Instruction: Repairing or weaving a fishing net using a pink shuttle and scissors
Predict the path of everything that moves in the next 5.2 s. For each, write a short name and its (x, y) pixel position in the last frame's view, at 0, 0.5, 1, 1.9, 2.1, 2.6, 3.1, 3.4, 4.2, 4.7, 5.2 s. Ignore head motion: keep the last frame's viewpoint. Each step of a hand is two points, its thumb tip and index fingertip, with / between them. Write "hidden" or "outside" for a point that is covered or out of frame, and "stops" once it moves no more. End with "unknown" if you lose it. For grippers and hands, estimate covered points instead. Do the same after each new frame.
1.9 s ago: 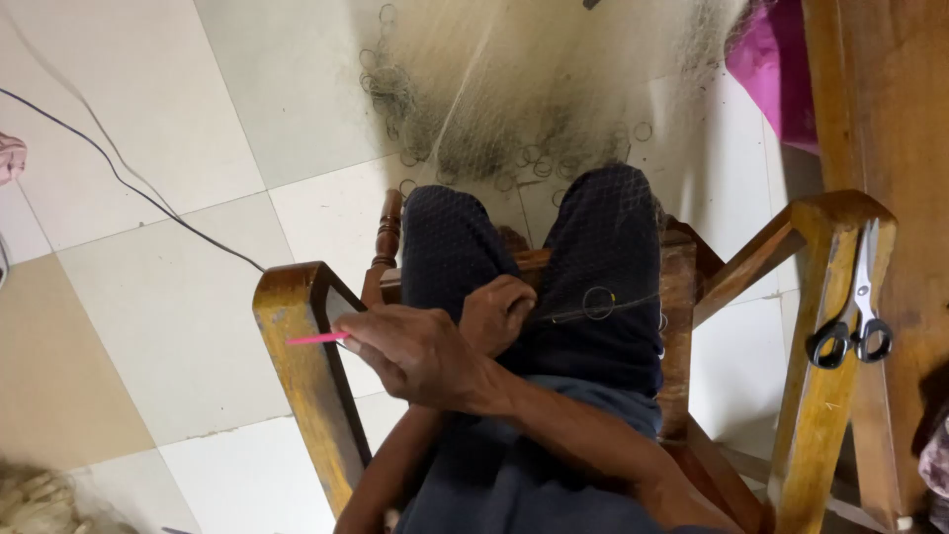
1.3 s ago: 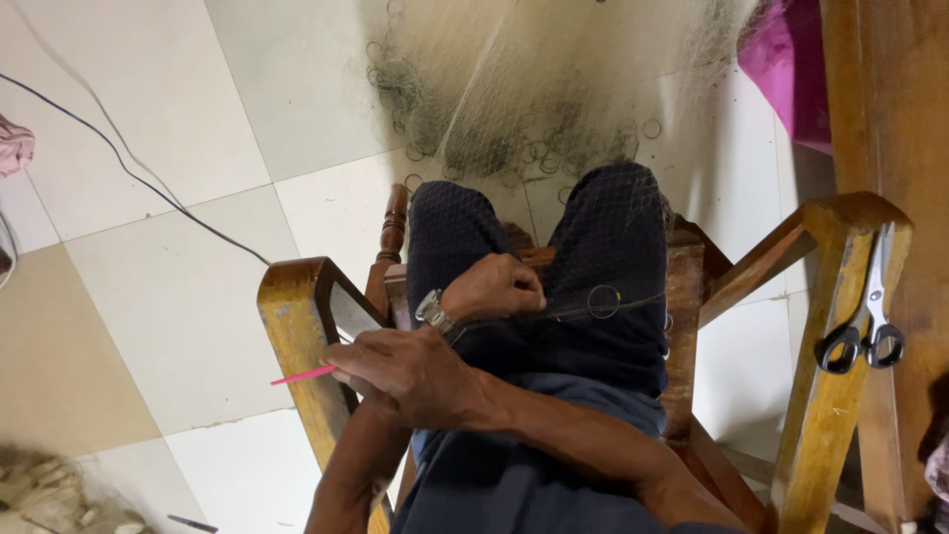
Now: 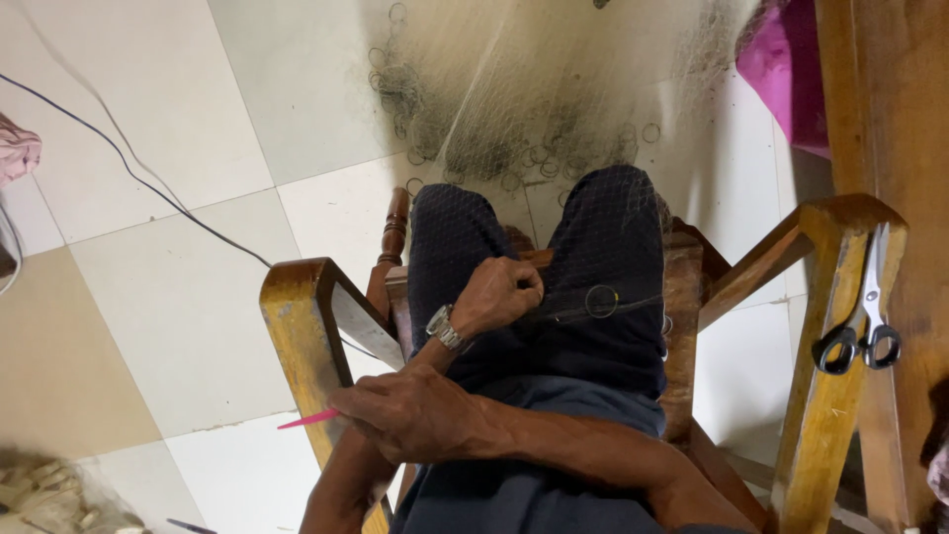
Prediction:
pink netting shuttle: (332, 414) (383, 432) (573, 278) (589, 279) (584, 285) (550, 315) (548, 324) (455, 483) (328, 501) (329, 440) (530, 286)
fishing net with metal rings: (546, 157) (546, 161) (539, 162) (563, 166) (570, 168) (563, 172) (556, 177) (554, 184) (541, 182) stops
left hand: (535, 292)/(537, 303) (535, 300)/(541, 306) (542, 303)/(541, 300) (550, 309)/(550, 310) (553, 314)/(556, 312) (550, 299)/(550, 298) (546, 303)/(547, 302) (545, 312)/(542, 319) (540, 320)/(540, 326) (527, 340)/(520, 315) (532, 330)/(539, 334)
right hand: (356, 414)/(337, 402) (405, 438)/(382, 421) (601, 280)/(571, 272) (588, 279)/(569, 286) (583, 287)/(569, 294) (545, 331)/(535, 306) (539, 332)/(534, 331) (471, 465)/(465, 466) (352, 501)/(336, 489) (339, 446)/(330, 439) (535, 291)/(504, 281)

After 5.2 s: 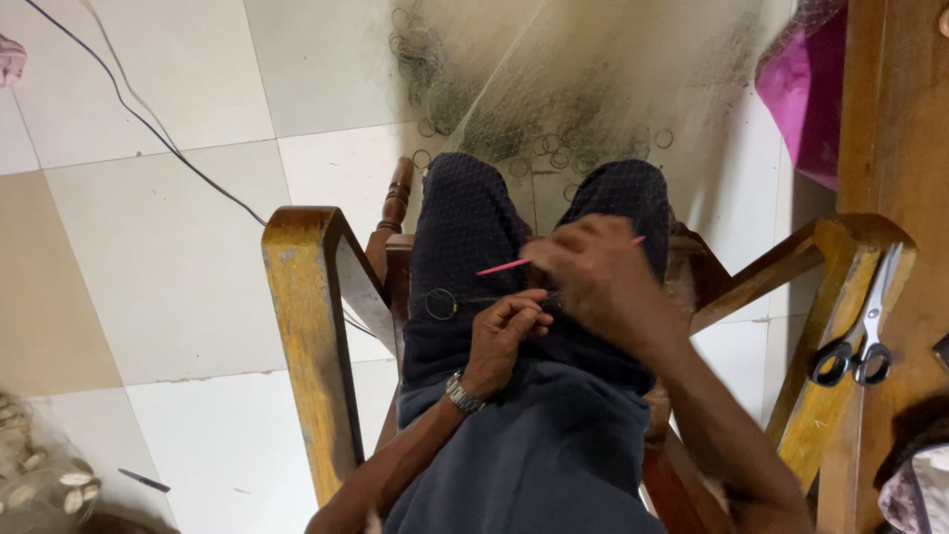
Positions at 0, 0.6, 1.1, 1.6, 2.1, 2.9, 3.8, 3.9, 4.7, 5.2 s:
pink netting shuttle: (546, 258) (579, 275) (561, 279) (518, 295) (496, 346) (783, 307) (641, 235) (635, 239) (631, 261) (554, 260)
fishing net with metal rings: (560, 153) (555, 149) (552, 147) (552, 146) (563, 147) (572, 151) (587, 130) (588, 129) (595, 119) (577, 121)
left hand: (533, 309)/(540, 313) (525, 307)/(528, 310) (520, 306)/(523, 309) (515, 300)/(519, 301) (516, 298)/(521, 297) (537, 287)/(543, 289) (526, 314)/(530, 303) (524, 314)/(528, 303) (519, 292)/(525, 287) (513, 295)/(519, 292)
right hand: (550, 265)/(520, 251) (594, 271)/(599, 277) (571, 274)/(582, 277) (536, 289)/(523, 279) (491, 350)/(483, 343) (761, 321)/(744, 305) (650, 240)/(640, 229) (644, 245)/(635, 231) (643, 274)/(633, 258) (567, 259)/(557, 263)

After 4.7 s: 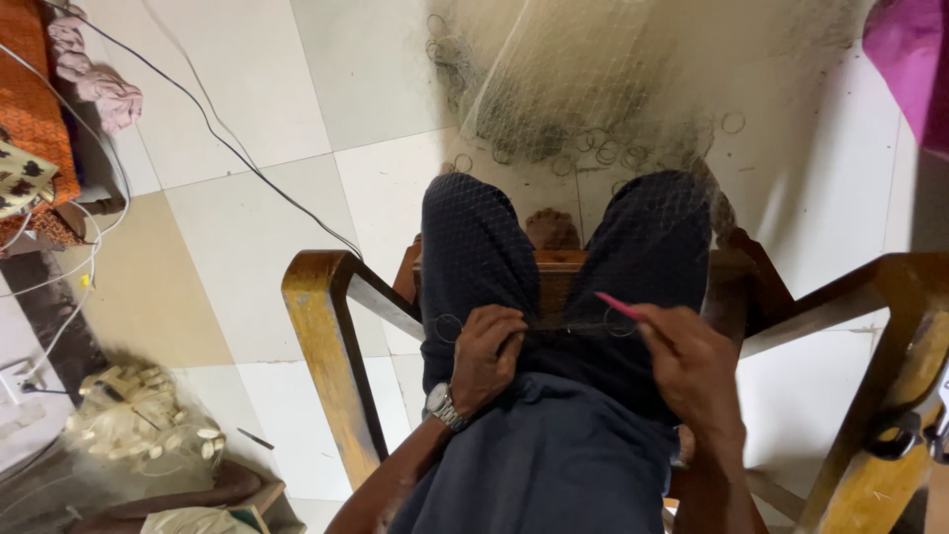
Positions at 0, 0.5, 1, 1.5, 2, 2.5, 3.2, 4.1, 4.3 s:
pink netting shuttle: (630, 311) (558, 299) (550, 302) (546, 298) (553, 305) (671, 390) (646, 428) (646, 477) (594, 500)
fishing net with metal rings: (590, 157) (572, 159) (564, 163) (564, 164) (561, 168) (577, 201) (582, 226) (549, 253) (533, 264)
left hand: (519, 332)/(525, 328) (515, 334)/(520, 332) (514, 335)/(517, 332) (514, 335)/(518, 332) (510, 333)/(514, 331) (548, 383)/(551, 368) (533, 308)/(534, 300) (520, 321)/(525, 320) (515, 336)/(519, 332)
right hand: (643, 326)/(632, 308) (572, 299)/(562, 301) (566, 306)/(553, 303) (561, 302)/(550, 301) (569, 311)/(560, 307) (658, 403)/(650, 392) (642, 432)/(636, 424) (643, 484)/(635, 468) (579, 511)/(571, 500)

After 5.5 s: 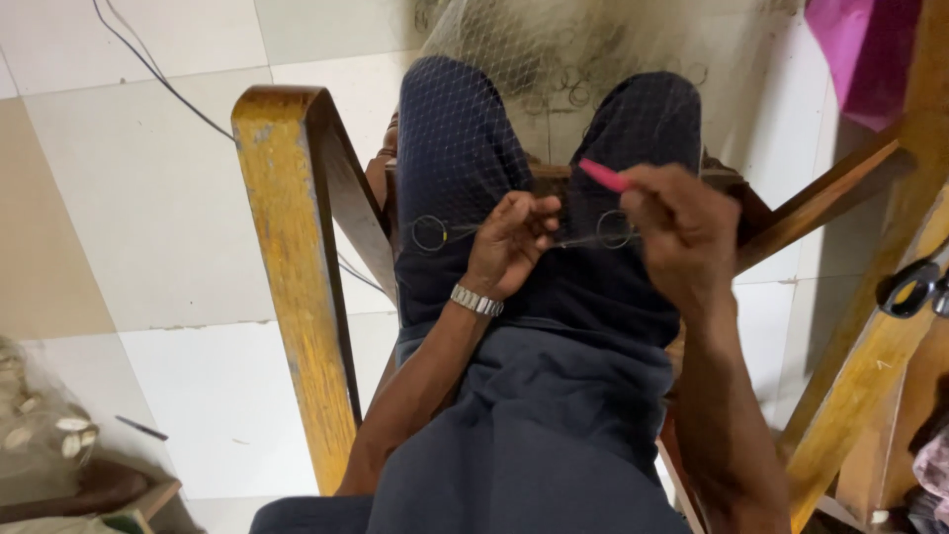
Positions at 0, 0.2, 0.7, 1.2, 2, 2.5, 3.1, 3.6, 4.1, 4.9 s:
pink netting shuttle: (617, 182) (596, 141) (486, 108) (359, 133) (594, 204) (593, 196) (533, 193) (344, 185) (348, 127) (350, 186)
fishing net with metal rings: (555, 83) (554, 87) (569, 81) (558, 81) (569, 82) (573, 76) (577, 70) (567, 63) (586, 65) (592, 73)
left hand: (525, 203)/(530, 208) (526, 201)/(530, 205) (531, 200)/(533, 197) (540, 208)/(522, 207) (524, 194)/(527, 196) (519, 191)/(522, 193) (519, 191)/(518, 196) (525, 186)/(520, 183) (529, 193)/(527, 183) (532, 203)/(533, 197)
right hand: (619, 195)/(614, 184) (596, 146)/(590, 138) (502, 118)/(482, 123) (377, 133)/(362, 146) (610, 204)/(607, 212) (605, 196)/(603, 203) (544, 191)/(541, 179) (375, 171)/(352, 177) (373, 134)/(346, 114) (375, 184)/(346, 175)

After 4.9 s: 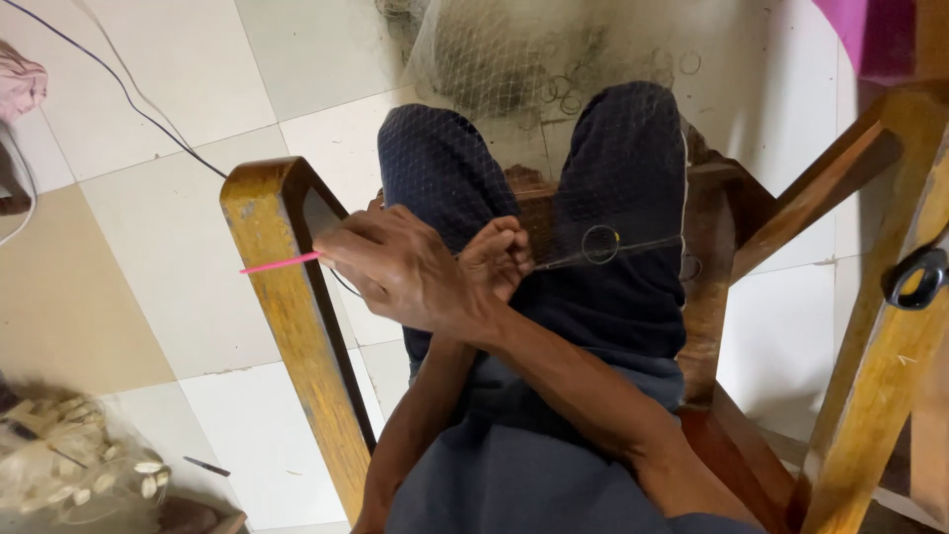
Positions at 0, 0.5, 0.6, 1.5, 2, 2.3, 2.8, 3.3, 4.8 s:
pink netting shuttle: (311, 257) (308, 246) (310, 238) (297, 291) (297, 291) (301, 300) (336, 243) (551, 193) (556, 242)
fishing net with metal rings: (540, 107) (540, 93) (541, 93) (535, 90) (529, 92) (535, 89) (542, 90) (534, 89) (528, 80)
right hand: (335, 251)/(305, 249) (331, 242)/(304, 234) (331, 234)/(306, 227) (322, 282)/(310, 286) (317, 279)/(302, 284) (321, 282)/(305, 289) (365, 246)/(349, 245) (557, 193)/(544, 190) (571, 250)/(564, 240)

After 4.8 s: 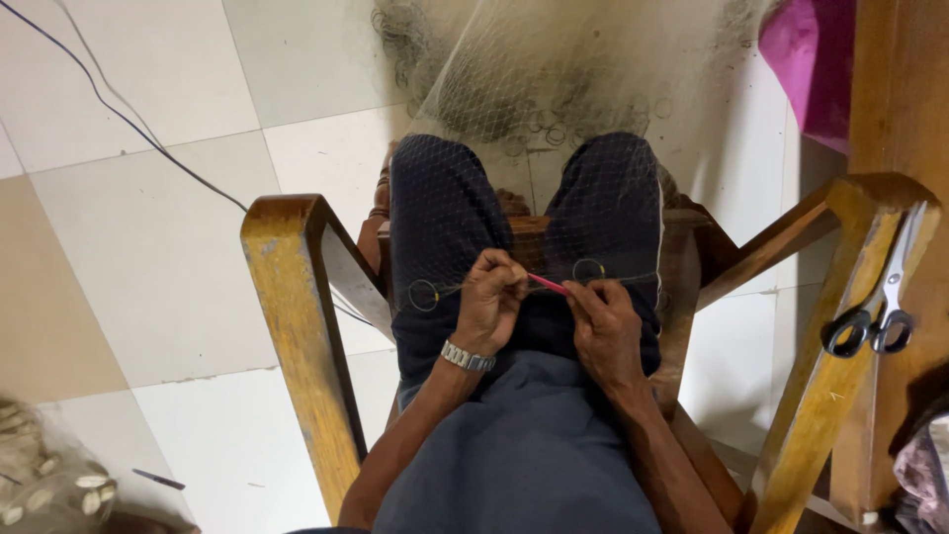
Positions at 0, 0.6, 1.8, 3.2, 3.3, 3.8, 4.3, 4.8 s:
pink netting shuttle: (558, 288) (537, 269) (320, 380) (563, 262) (559, 279) (541, 278) (417, 332) (309, 371)
right hand: (571, 296)/(566, 287) (557, 282)/(546, 263) (342, 358)/(331, 359) (587, 267)/(570, 263) (581, 283)/(567, 276) (551, 282)/(545, 268) (506, 286)/(505, 297) (340, 360)/(306, 363)

